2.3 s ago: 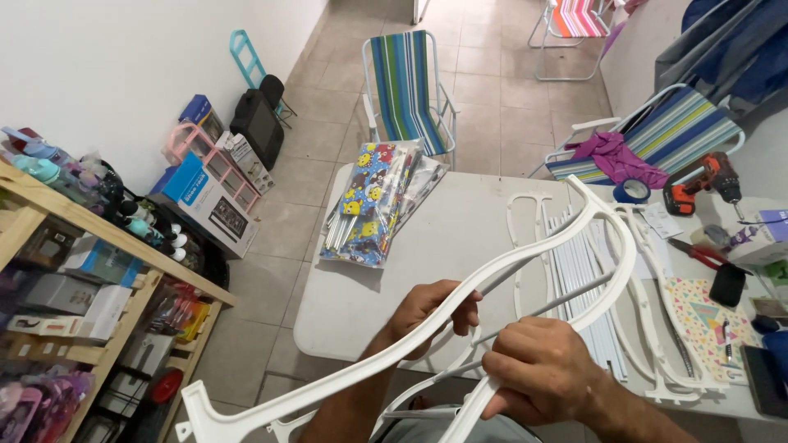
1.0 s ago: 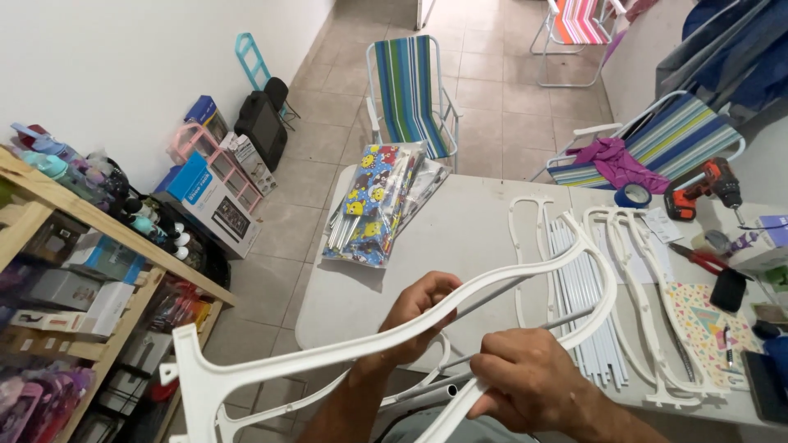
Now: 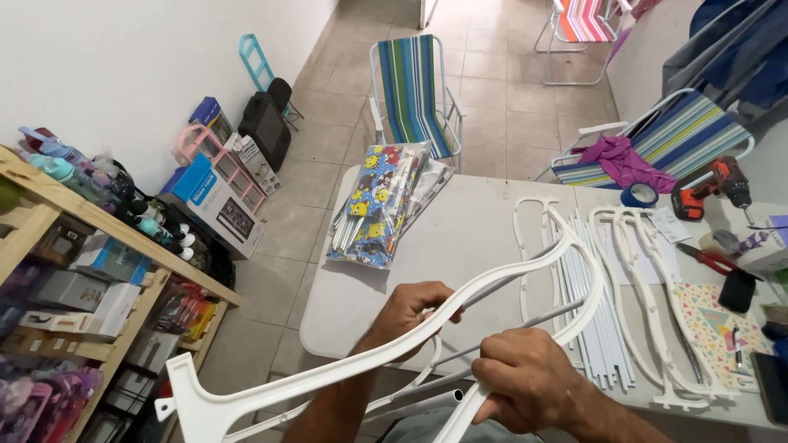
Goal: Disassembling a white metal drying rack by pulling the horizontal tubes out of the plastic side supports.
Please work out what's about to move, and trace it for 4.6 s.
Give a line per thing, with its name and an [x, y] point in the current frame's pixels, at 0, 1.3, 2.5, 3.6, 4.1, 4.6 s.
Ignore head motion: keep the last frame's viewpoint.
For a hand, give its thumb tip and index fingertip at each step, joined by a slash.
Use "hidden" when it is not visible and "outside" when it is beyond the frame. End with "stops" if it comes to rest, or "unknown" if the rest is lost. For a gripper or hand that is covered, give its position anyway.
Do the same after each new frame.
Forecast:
white wavy plastic side support: [406, 343] [410, 350] [426, 414] [417, 288] [438, 265] [418, 300]
white plastic side support with tubes: [369, 400] [392, 380] [358, 339] [413, 334] [412, 327] [401, 334]
white metal tube: [419, 406] [410, 405] hidden hidden hidden [383, 360]
white metal tube: hidden hidden hidden hidden [418, 287] [401, 316]
left hand: [444, 314]/[461, 316] [456, 327]/[439, 328] [483, 372]/[462, 369] [475, 352]/[474, 320] [475, 351]/[487, 358] [478, 391]/[476, 385]
right hand: [474, 415]/[490, 382] [473, 422]/[489, 383] [472, 374]/[463, 347] [422, 270]/[423, 255] [451, 349]/[471, 335] [453, 385]/[452, 357]

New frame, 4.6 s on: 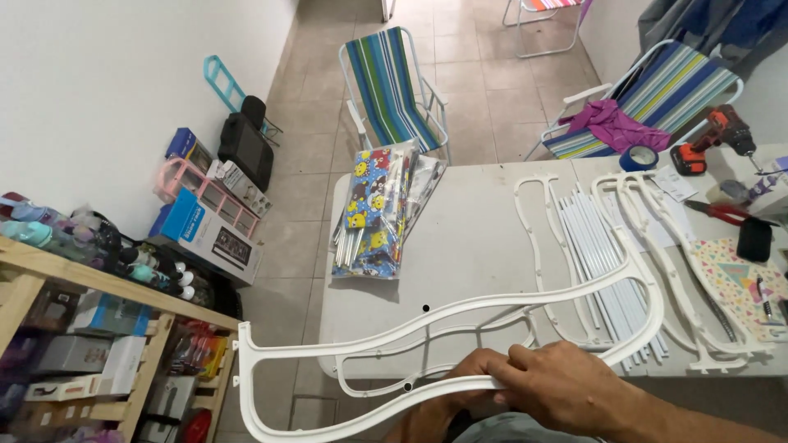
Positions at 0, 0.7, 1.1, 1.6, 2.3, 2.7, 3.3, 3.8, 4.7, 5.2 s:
white wavy plastic side support: [443, 314] [440, 331] [437, 335] [431, 313] [422, 293] [410, 309] [408, 315] [407, 318] [408, 311] [407, 311]
white plastic side support with tubes: [431, 351] [423, 362] [423, 367] [429, 353] [434, 348] [428, 354] stops
white metal tube: [416, 381] [415, 400] [415, 405] [419, 385] hidden hidden hidden hidden [387, 386] hidden
white metal tube: [427, 332] [422, 347] [423, 353] [425, 335] [418, 323] [408, 334] stops
left hand: [523, 401]/[519, 394] [536, 404]/[512, 400] [540, 404]/[521, 403] [499, 350]/[506, 366] [502, 412]/[514, 404] [580, 355]/[578, 353] [590, 371]/[595, 361] [589, 361]/[592, 360] [597, 358]/[576, 366] [597, 367]/[583, 368]
right hand: [496, 400]/[489, 369] [506, 407]/[499, 372] [508, 414]/[509, 382] [538, 373]/[555, 358] [578, 310]/[583, 314] [549, 362]/[559, 333] [561, 359]/[564, 339] [565, 355]/[567, 342] [564, 363]/[566, 350] [559, 371]/[570, 349]

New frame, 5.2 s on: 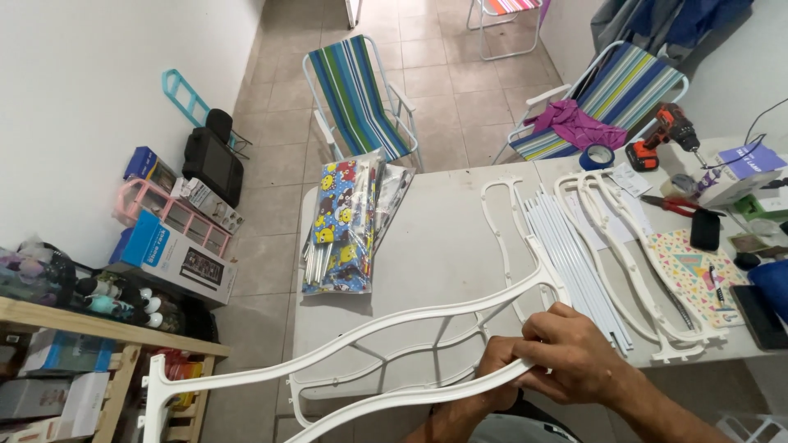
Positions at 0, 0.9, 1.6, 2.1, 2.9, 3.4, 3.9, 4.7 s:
white wavy plastic side support: [363, 330] [367, 342] [363, 326] [358, 326] [358, 338] [361, 303] [358, 309] [364, 294]
white plastic side support with tubes: [388, 367] [388, 371] [387, 371] [383, 376] [378, 368] [382, 373] [377, 376] [388, 392]
left hand: [553, 367]/[540, 369] [541, 281]/[554, 292] [546, 298]/[554, 294] [552, 294]/[540, 312] [551, 282]/[537, 300] [532, 302]/[538, 278] [546, 278]/[548, 281] [531, 305]/[531, 268]
right hand: [511, 378]/[523, 354] [516, 366]/[535, 367] [515, 364]/[528, 371] [499, 369]/[526, 373] [506, 357]/[534, 365] [504, 335]/[519, 341] [493, 341]/[507, 346] [517, 320]/[526, 329]

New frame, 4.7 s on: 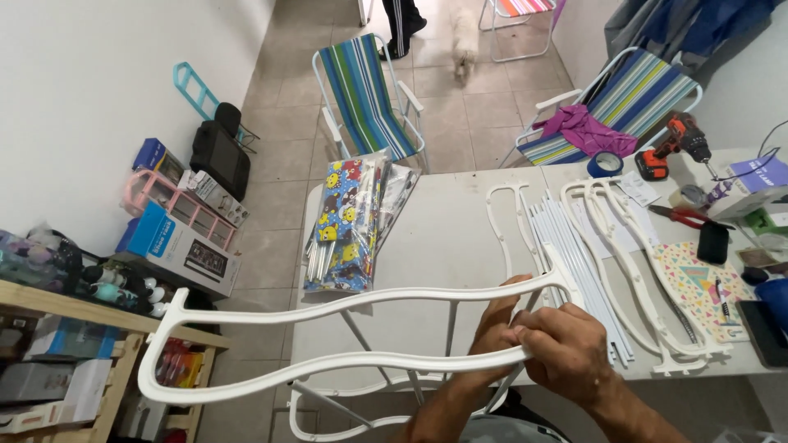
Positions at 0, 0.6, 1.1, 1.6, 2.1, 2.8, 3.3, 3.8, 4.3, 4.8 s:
white wavy plastic side support: [363, 299] [396, 262] [371, 351] [355, 384] [361, 389] [654, 203] [628, 171] [609, 151] [605, 142] [687, 140]
white plastic side support with tubes: [384, 397] [407, 371] [398, 395] [396, 408] [407, 391] [392, 350] [386, 346] stops
white metal tube: [332, 405] [341, 355] [324, 417] hidden hidden [338, 399] [341, 372] stops
white metal tube: [363, 342] [374, 289] [356, 372] [352, 394] [379, 383] [362, 326] [358, 308] stops
left hand: [530, 316]/[531, 279] [398, 324]/[417, 304] [453, 333]/[487, 333] [437, 347]/[457, 355] [455, 369]/[452, 371] [458, 280]/[443, 295] [389, 293]/[405, 252] [430, 374]/[406, 336] [474, 421]/[471, 381] [524, 426]/[524, 395]
right hand: [515, 332]/[524, 340] [527, 303]/[546, 317] [529, 369]/[552, 374] [521, 376]/[549, 385] [545, 387]/[566, 392] [654, 300]/[645, 298] [647, 290]/[627, 277] [632, 271]/[614, 256] [627, 274]/[611, 257] [701, 320]/[682, 305]

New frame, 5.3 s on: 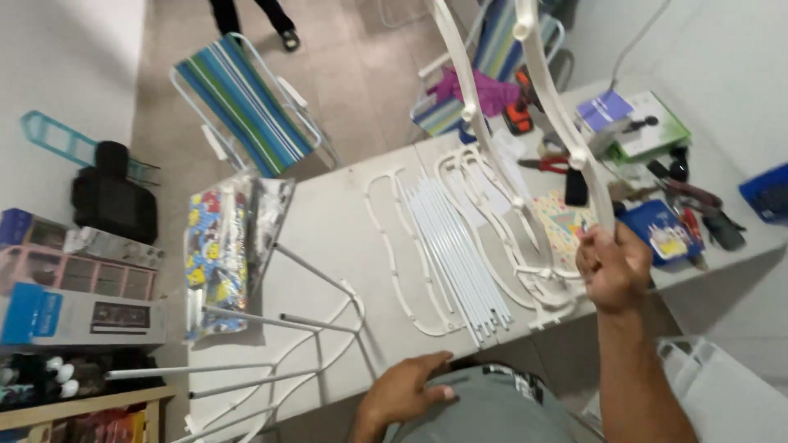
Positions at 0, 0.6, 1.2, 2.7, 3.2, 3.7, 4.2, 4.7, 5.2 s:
white wavy plastic side support: [523, 135] [504, 230] [518, 232] [510, 231] stops
white plastic side support with tubes: [281, 369] [281, 369] [281, 369] [281, 380] [301, 385] [338, 364] [346, 356] [330, 363] [332, 361]
white metal tube: [228, 426] [228, 426] [228, 426] [229, 407] [289, 399] [268, 421] [276, 426] outside [341, 370]
white metal tube: [191, 369] [191, 369] [191, 369] [206, 361] [243, 366] [303, 349] [304, 327] [256, 319] [218, 333]
left hand: [449, 395]/[448, 355] [488, 366]/[472, 341] [487, 373]/[475, 342] [253, 400]/[267, 388] [310, 397]/[317, 398] [347, 401]/[341, 397] [352, 393]/[354, 393] [335, 393]/[338, 395] [332, 387]/[334, 394]
right hand: [598, 237]/[587, 243] [563, 266]/[561, 277] [573, 261]/[564, 274] [403, 360]/[404, 346] [297, 407]/[287, 375] [269, 423]/[280, 431] [268, 416]/[304, 422] outside [331, 344]/[337, 354]

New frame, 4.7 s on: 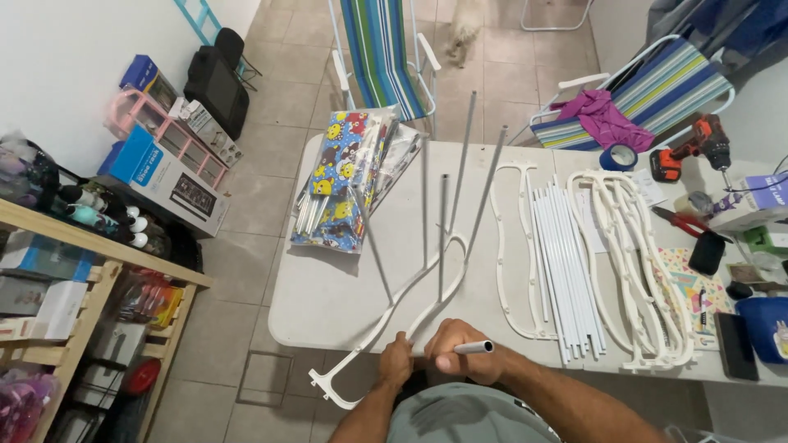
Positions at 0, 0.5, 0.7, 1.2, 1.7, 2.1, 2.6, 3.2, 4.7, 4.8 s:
white plastic side support with tubes: [396, 314] [399, 312] [398, 309] [416, 294] [434, 279] [433, 277] [421, 283] [429, 238] [438, 204] [417, 220]
white metal tube: [453, 351] [513, 319] [599, 305] [583, 312] [563, 280] [562, 264] hidden hidden hidden hidden
white metal tube: [372, 244] [335, 242] [361, 258] [396, 260] [393, 270] [397, 270] [512, 189] [541, 189] [679, 205] [706, 210]
left hand: [406, 341]/[406, 344] [406, 335]/[403, 342] [408, 336]/[402, 345] [420, 332]/[412, 332] [418, 327]/[407, 328] [406, 301]/[390, 293] [414, 281]/[415, 285] [424, 241]/[416, 234] [417, 202]/[433, 222] [395, 207]/[409, 224]
right hand: [435, 359]/[465, 361] [502, 293]/[500, 304] [610, 266]/[596, 274] [576, 324]/[569, 325] [558, 303]/[560, 294] [556, 298]/[559, 288] [460, 300]/[461, 274] [446, 216]/[434, 220] [619, 209]/[616, 236] [698, 200]/[670, 233]

